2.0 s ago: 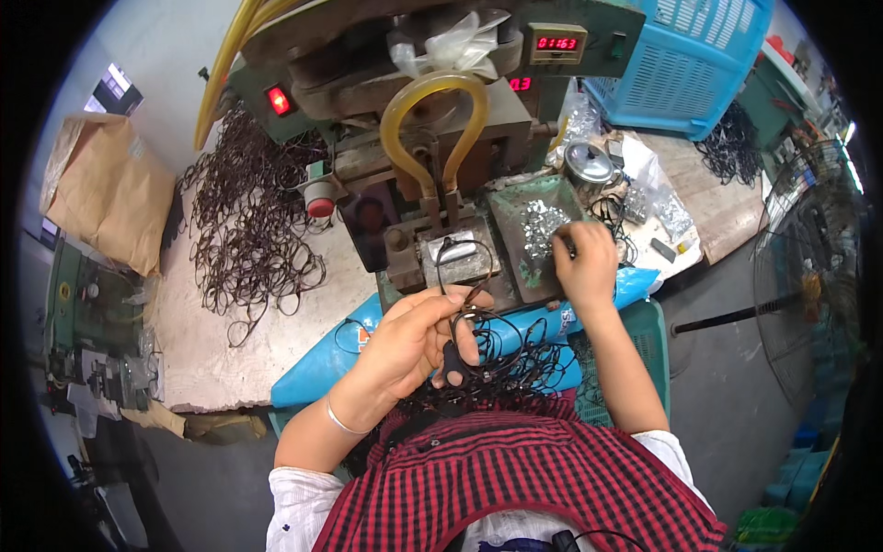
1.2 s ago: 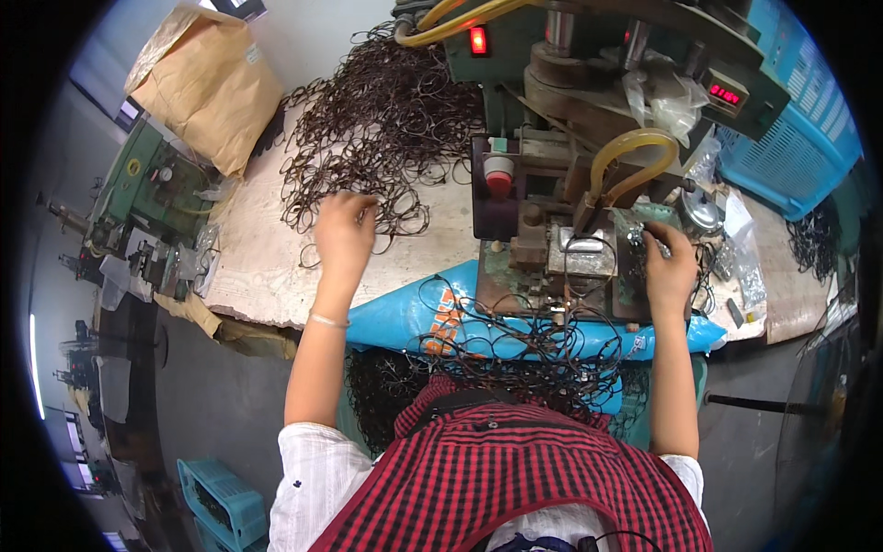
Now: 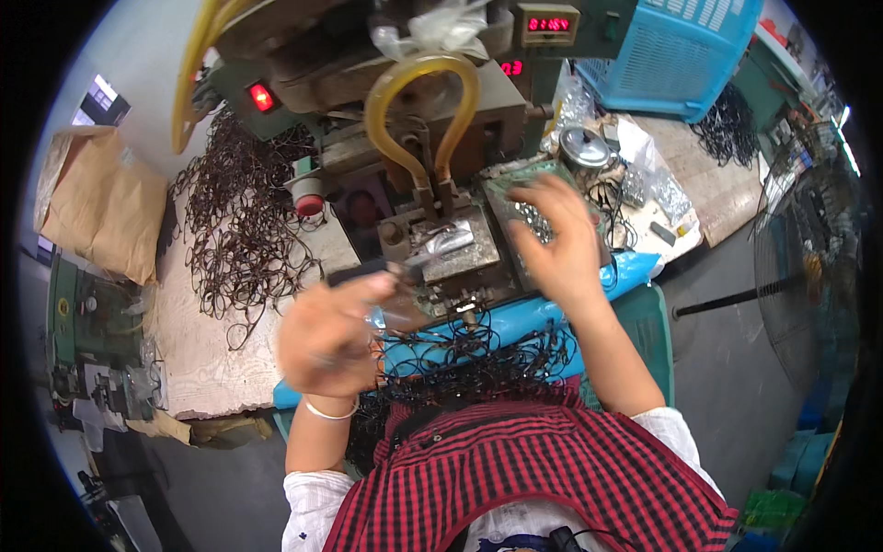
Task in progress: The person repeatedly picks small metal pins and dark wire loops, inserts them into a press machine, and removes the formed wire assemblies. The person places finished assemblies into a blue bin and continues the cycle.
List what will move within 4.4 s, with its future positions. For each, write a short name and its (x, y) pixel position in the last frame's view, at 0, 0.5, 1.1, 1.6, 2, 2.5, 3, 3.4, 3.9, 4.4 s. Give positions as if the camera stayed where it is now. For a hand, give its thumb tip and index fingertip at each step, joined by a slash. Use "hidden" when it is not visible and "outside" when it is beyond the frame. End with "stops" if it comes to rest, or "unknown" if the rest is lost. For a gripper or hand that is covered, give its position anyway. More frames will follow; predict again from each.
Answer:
dark eyeglass frame: (379, 297) (465, 300) (462, 291) (462, 291) hidden hidden hidden hidden hidden hidden
dark eyeglass frame: hidden hidden hidden (292, 275) (278, 201) (464, 286) (461, 289) (467, 290) (467, 290) hidden
dark eyeglass frame: hidden hidden hidden hidden (319, 292) (319, 292) (319, 292) (319, 292) (309, 278) (283, 199)
left hand: (370, 306)/(366, 320) (475, 331)/(459, 321) (299, 267)/(289, 262) (277, 260)/(292, 273) (286, 213)/(276, 186) (454, 279)/(484, 292) (449, 301)/(469, 311) (364, 425)/(365, 418) (319, 298)/(317, 288) (256, 221)/(250, 198)
right hand: (518, 226)/(518, 198) (540, 221)/(553, 204) (539, 204)/(543, 203) (473, 216)/(472, 200) (441, 227)/(449, 184) (551, 221)/(558, 213) (546, 220)/(552, 211) (548, 206)/(553, 199) (514, 222)/(506, 210) (440, 232)/(449, 182)

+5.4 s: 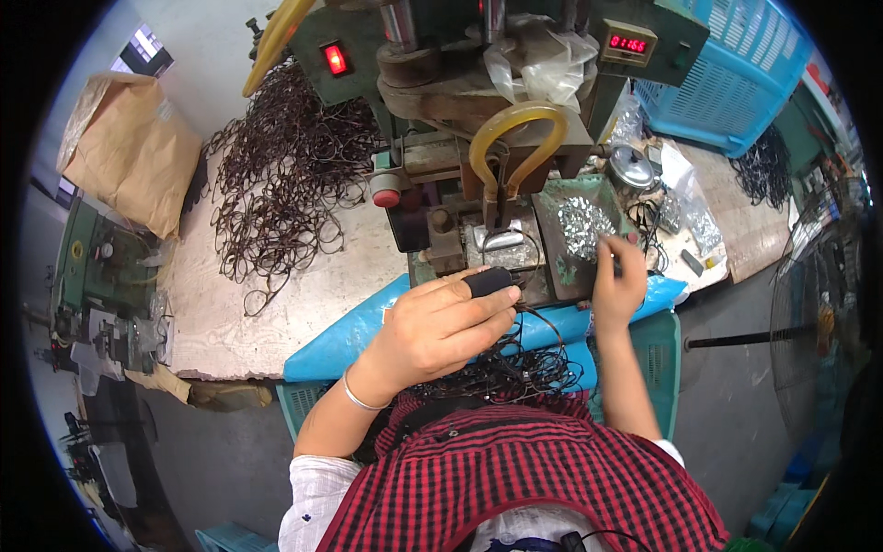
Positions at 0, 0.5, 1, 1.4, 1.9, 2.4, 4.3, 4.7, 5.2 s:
dark eyeglass frame: hidden hidden (337, 246) (515, 294) (512, 286) (503, 291) stops
dark eyeglass frame: hidden hidden hidden hidden hidden hidden hidden (302, 261) (311, 228)
left hand: (491, 325)/(508, 315) (377, 287)/(395, 267) (351, 259)/(344, 258) (498, 314)/(494, 317) (502, 327)/(513, 319) (306, 278)/(313, 257) (343, 272)/(338, 258) (305, 270)/(306, 258) (316, 241)/(306, 227)
right hand: (601, 246)/(604, 239) (605, 253)/(609, 242) (611, 271)/(619, 261) (590, 222)/(593, 220) (580, 219)/(575, 199) (601, 235)/(602, 226) (599, 223)/(602, 218) (593, 239)/(596, 230) (513, 222)/(531, 177)

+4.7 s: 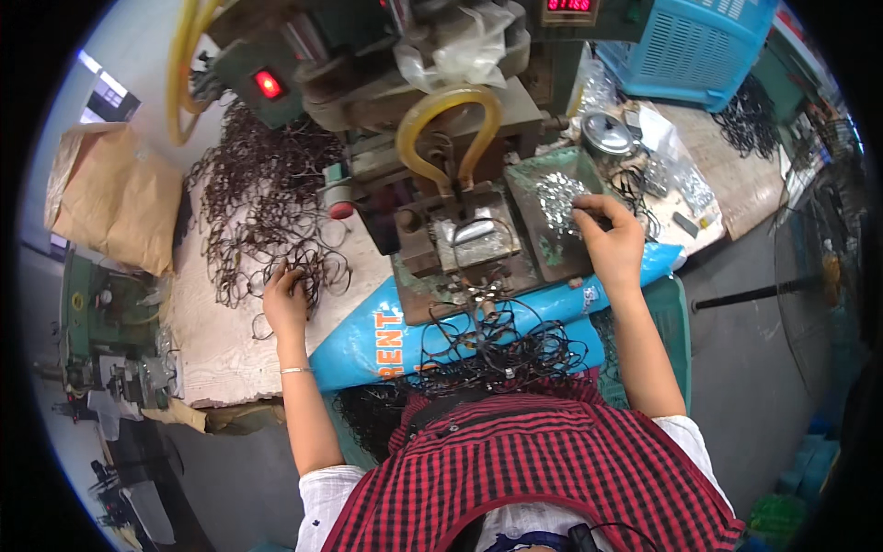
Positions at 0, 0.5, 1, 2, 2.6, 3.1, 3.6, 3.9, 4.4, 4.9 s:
dark eyeglass frame: (294, 276) (283, 247) (436, 282) (484, 282) (484, 282) hidden hidden hidden hidden hidden
tortoiseshell eyeglass frame: hidden hidden hidden hidden (328, 267) (262, 228) (281, 178) (295, 171) (287, 218) (283, 233)
left hand: (298, 284)/(297, 272) (287, 260)/(274, 248) (438, 296)/(437, 295) (327, 257)/(328, 248) (331, 267)/(330, 260) (324, 214)/(310, 189) (297, 190)/(297, 175) (305, 174)/(314, 165) (288, 225)/(297, 203) (289, 248)/(294, 220)
right hand: (578, 214)/(579, 204) (485, 209)/(498, 161) (582, 221)/(587, 204) (561, 198)/(564, 189) (484, 211)/(489, 170) (464, 227)/(483, 167) (468, 220)/(484, 167) (470, 211)/(486, 158) (499, 204)/(505, 181) (476, 216)/(486, 183)

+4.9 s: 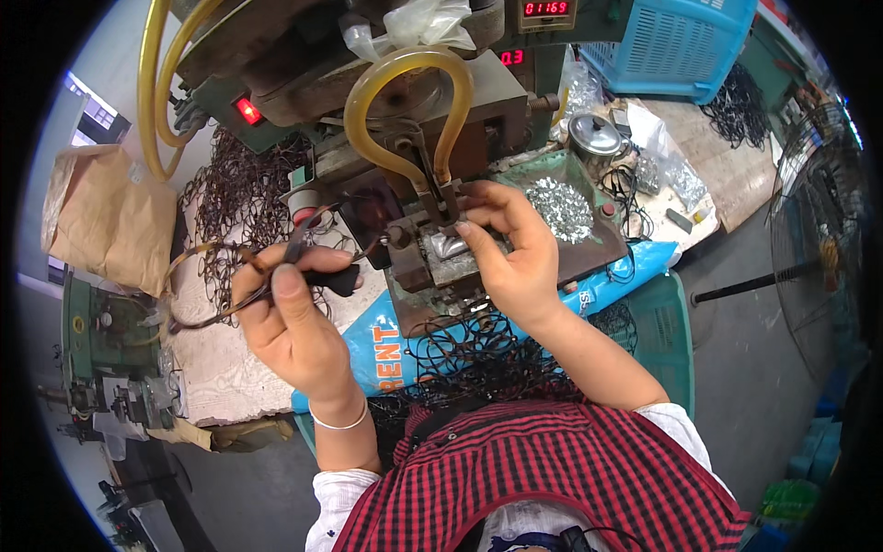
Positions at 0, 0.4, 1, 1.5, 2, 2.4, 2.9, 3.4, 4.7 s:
tortoiseshell eyeglass frame: (273, 259) (267, 226) (279, 222) (268, 211) (472, 289) (467, 292) (474, 290) (474, 290) hidden
dark eyeglass frame: hidden hidden hidden hidden hidden hidden hidden (295, 267) (493, 286)
left hand: (279, 276)/(283, 247) (282, 232)/(283, 211) (280, 235)/(274, 206) (276, 223)/(284, 199) (464, 290)/(500, 296) (462, 307)/(488, 316) (315, 264)/(313, 255) (299, 268)/(296, 257) (474, 341)/(476, 327)
right hand: (463, 229)/(471, 196) (456, 236)/(476, 192) (459, 239)/(474, 183) (458, 243)/(442, 225) (569, 207)/(576, 202) (534, 200)/(538, 186) (548, 189)/(549, 176) (475, 224)/(481, 187) (556, 208)/(561, 202)

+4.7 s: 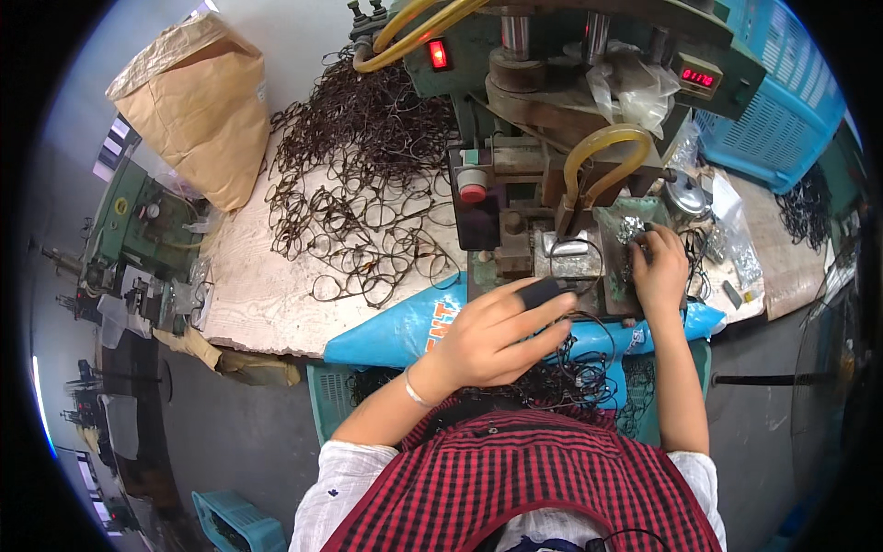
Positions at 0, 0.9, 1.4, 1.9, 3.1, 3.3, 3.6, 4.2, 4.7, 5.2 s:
dark eyeglass frame: hidden (364, 245) (427, 145) (571, 287) (560, 301) (560, 301) hidden hidden hidden hidden
dark eyeglass frame: hidden hidden hidden hidden hidden (371, 204) (377, 200) (572, 294) (564, 299) (564, 299)
dark eyeglass frame: hidden hidden hidden hidden hidden hidden hidden (457, 256) (457, 256) (430, 256)
left hand: (552, 337)/(562, 324) (363, 227)/(365, 234) (443, 172)/(419, 164) (556, 315)/(562, 317) (414, 217)/(410, 209) (382, 199)/(374, 190) (371, 222)/(366, 195) (559, 316)/(561, 319) (514, 323)/(525, 317) (442, 245)/(420, 244)
right hand: (638, 246)/(644, 241) (625, 235)/(626, 224) (564, 231)/(580, 197) (643, 252)/(650, 248) (644, 258)/(645, 247) (588, 230)/(595, 201) (573, 233)/(589, 194) (672, 236)/(689, 212) (586, 318)/(590, 313) (635, 261)/(638, 251)

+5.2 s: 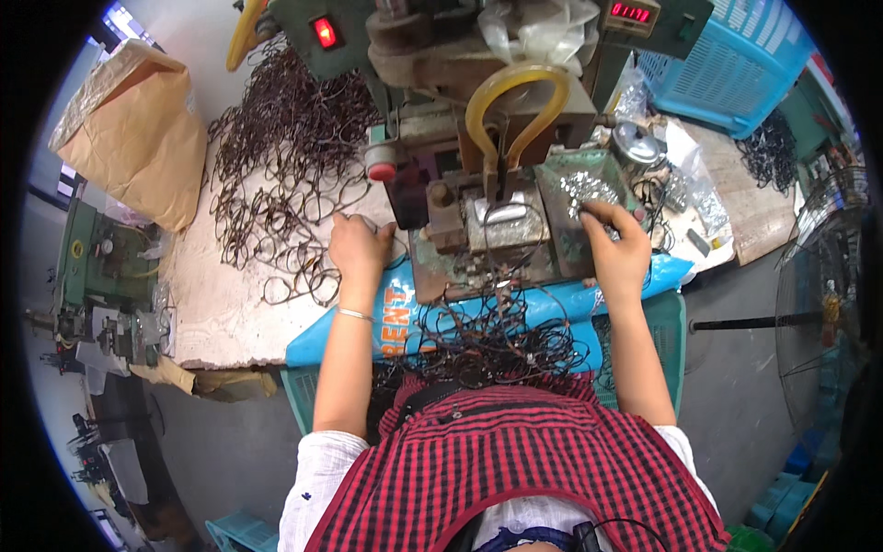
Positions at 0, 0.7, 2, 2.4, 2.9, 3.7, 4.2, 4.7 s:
dark eyeglass frame: (375, 241) (349, 174) (508, 271) (508, 271) (508, 271) hidden hidden hidden
dark eyeglass frame: hidden hidden hidden (306, 259) (298, 210) (518, 265) stops
left hand: (385, 229)/(363, 231) (289, 216)/(292, 202) (263, 266)/(259, 256) (316, 274)/(317, 259) (278, 225)/(289, 217) (504, 304)/(505, 290) (334, 247)/(325, 224) (332, 226)/(331, 218)
right hand: (587, 220)/(589, 209) (500, 200)/(522, 147) (598, 207)/(599, 198) (589, 219)/(591, 208) (517, 195)/(532, 157) (600, 202)/(605, 196) (607, 206)/(608, 194) (586, 228)/(584, 216)

